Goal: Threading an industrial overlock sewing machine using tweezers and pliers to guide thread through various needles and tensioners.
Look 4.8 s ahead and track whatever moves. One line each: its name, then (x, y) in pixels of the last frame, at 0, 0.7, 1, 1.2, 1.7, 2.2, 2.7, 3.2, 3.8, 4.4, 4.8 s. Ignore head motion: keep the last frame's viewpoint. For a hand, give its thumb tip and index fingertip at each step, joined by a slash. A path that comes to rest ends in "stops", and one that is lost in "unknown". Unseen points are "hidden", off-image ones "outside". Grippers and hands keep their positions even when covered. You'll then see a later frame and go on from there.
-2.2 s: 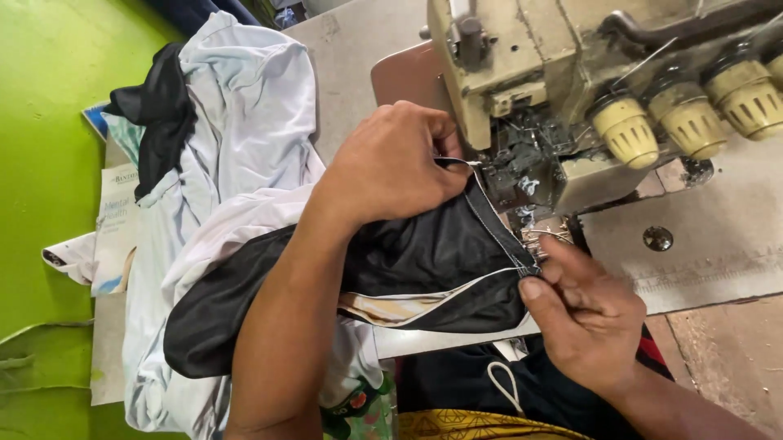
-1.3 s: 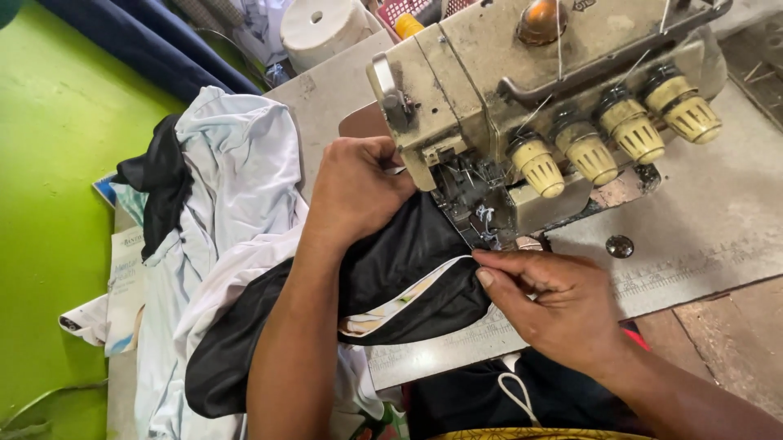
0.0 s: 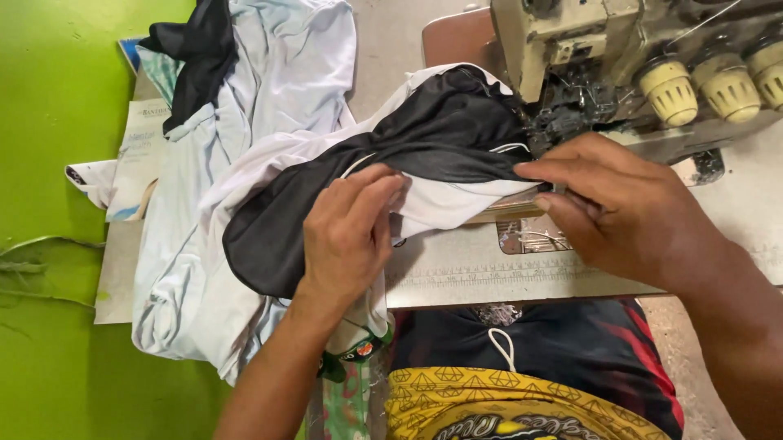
black and white jersey garment: (306, 202) (286, 208) (285, 215) (304, 220) (342, 233) (355, 228) (347, 209) (351, 188) (375, 179) (401, 198) (357, 255)
left hand: (380, 189)/(401, 181) (391, 170)/(404, 180) (436, 202)/(424, 209) (465, 240)/(457, 250) (530, 257)/(527, 199) (514, 221)/(521, 195) (498, 223)/(535, 207) (491, 261)/(527, 190) (388, 289)/(348, 221) (415, 164)/(445, 145) (437, 191)/(445, 179)
right hand: (552, 195)/(525, 166) (532, 196)/(526, 189) (513, 206)/(514, 183) (504, 216)/(500, 188) (555, 177)/(550, 194) (579, 225)/(572, 225) (556, 267)/(563, 265) (550, 249)/(561, 248) (533, 215)/(526, 211) (510, 219)/(515, 206) (514, 213)/(516, 203)

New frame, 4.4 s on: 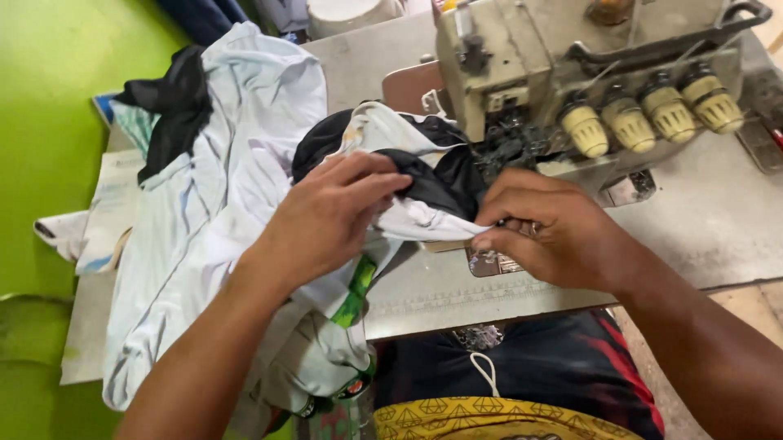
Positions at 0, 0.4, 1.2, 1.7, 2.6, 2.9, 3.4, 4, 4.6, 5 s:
black and white jersey garment: (373, 232) (336, 288) (362, 259) (301, 287) (326, 233) (319, 225) (394, 229) (397, 235) (399, 247) (340, 233)
left hand: (383, 201)/(408, 182) (406, 223)/(412, 212) (365, 218)/(359, 212) (490, 310)/(421, 176) (456, 230)/(485, 224) (456, 232)/(483, 184) (403, 203)/(412, 187) (424, 176)/(419, 176) (412, 205)/(420, 207) (481, 233)/(484, 204)
right hand: (473, 243)/(476, 232) (475, 238)/(476, 229) (488, 246)/(468, 209) (459, 214)/(458, 194) (517, 307)/(528, 305) (518, 256)/(530, 259) (489, 234)/(490, 222) (494, 222)/(492, 219) (481, 237)/(485, 220) (533, 237)/(523, 228)

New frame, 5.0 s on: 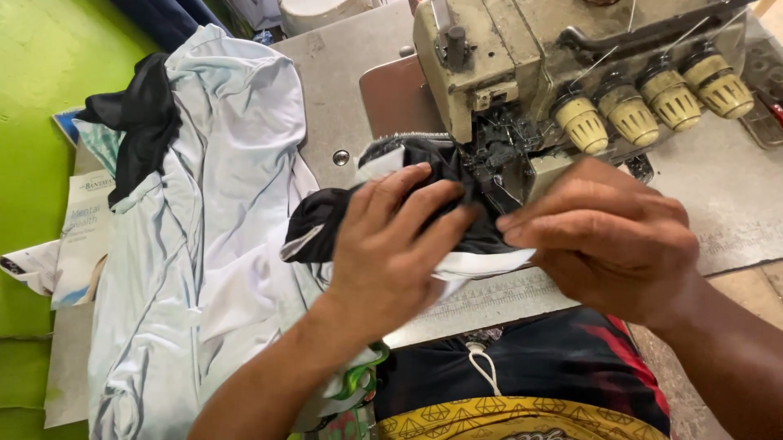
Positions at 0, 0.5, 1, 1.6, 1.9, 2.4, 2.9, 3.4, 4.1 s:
black and white jersey garment: (318, 251) (410, 187) (345, 192) (315, 208) (397, 212) (318, 205) (338, 256) (352, 269) (337, 220)
left hand: (471, 237)/(472, 206) (457, 239)/(455, 219) (419, 229)/(475, 218) (427, 216)/(469, 181) (423, 245)/(444, 162) (193, 184)/(200, 187) (356, 232)/(339, 216) (371, 235)/(351, 192) (379, 286)/(376, 296)
right hand: (527, 241)/(515, 233) (535, 248)/(537, 251) (509, 298)/(508, 286) (502, 258)/(507, 250) (501, 211)/(493, 213) (503, 211)/(491, 216) (487, 230)/(481, 228) (480, 229)/(477, 228) (469, 274)/(467, 256)

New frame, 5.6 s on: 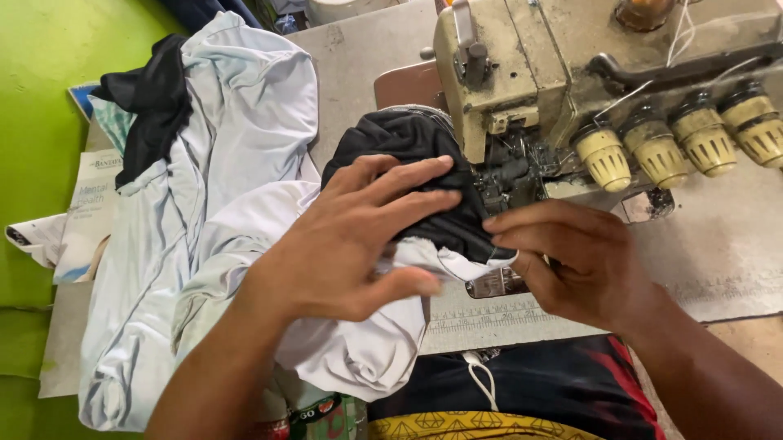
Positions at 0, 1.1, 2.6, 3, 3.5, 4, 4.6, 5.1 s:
black and white jersey garment: (385, 257) (354, 210) (335, 240) (321, 228) (309, 244) (393, 214) (330, 250) (326, 259)
left hand: (437, 285)/(460, 197) (438, 345)/(444, 259) (454, 313)/(477, 243) (435, 279)/(431, 273) (430, 257)/(428, 247) (396, 270)/(453, 233) (440, 319)/(447, 325) (460, 266)/(440, 282)
right hand: (519, 242)/(497, 248) (495, 262)/(479, 250) (518, 319)/(524, 323) (517, 277)/(504, 279) (519, 278)/(507, 281) (510, 278)/(499, 280) (499, 295)/(484, 287) (500, 305)/(520, 304)

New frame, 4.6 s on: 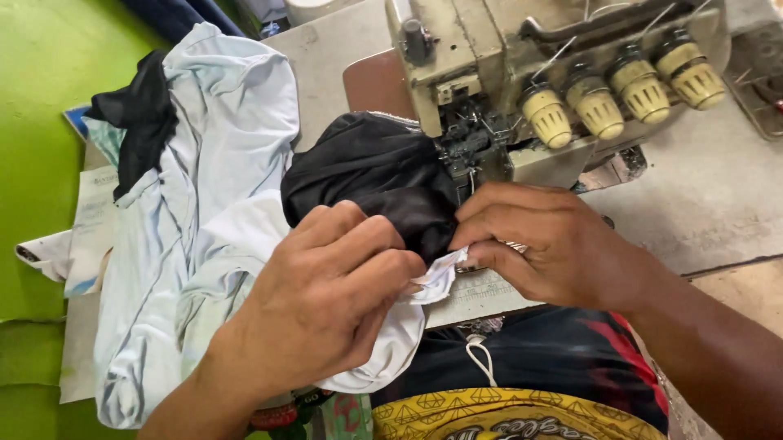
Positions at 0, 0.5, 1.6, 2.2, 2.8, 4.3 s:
black and white jersey garment: (300, 220) (300, 231) (307, 224) (361, 245) (363, 264) (285, 267)
left hand: (403, 271)/(411, 277) (424, 225)/(409, 243) (454, 258)/(448, 183) (362, 223)/(352, 215) (385, 225)/(410, 214) (420, 280)/(427, 275)
right hand: (467, 251)/(454, 246) (468, 259)/(485, 256) (477, 233)/(481, 243) (480, 224)/(465, 199) (470, 213)/(470, 205) (448, 250)/(442, 244)

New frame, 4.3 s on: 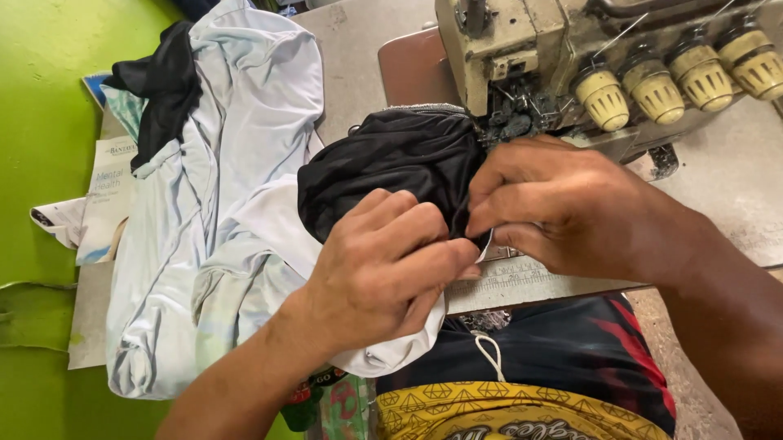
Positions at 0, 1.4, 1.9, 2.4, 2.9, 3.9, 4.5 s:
black and white jersey garment: (321, 238) (352, 233) (356, 226) (361, 219) (362, 236) (340, 219) (371, 235)
left hand: (465, 257)/(469, 254) (430, 256)/(482, 192) (467, 256)/(472, 173) (464, 229)/(464, 138) (344, 192)/(350, 180) (423, 250)/(431, 254) (442, 211)/(423, 193)
right hand: (482, 234)/(477, 227) (507, 261)/(507, 267) (514, 247)/(515, 250) (517, 205)/(509, 212) (512, 201)/(507, 213) (482, 214)/(484, 194) (493, 189)/(470, 185)

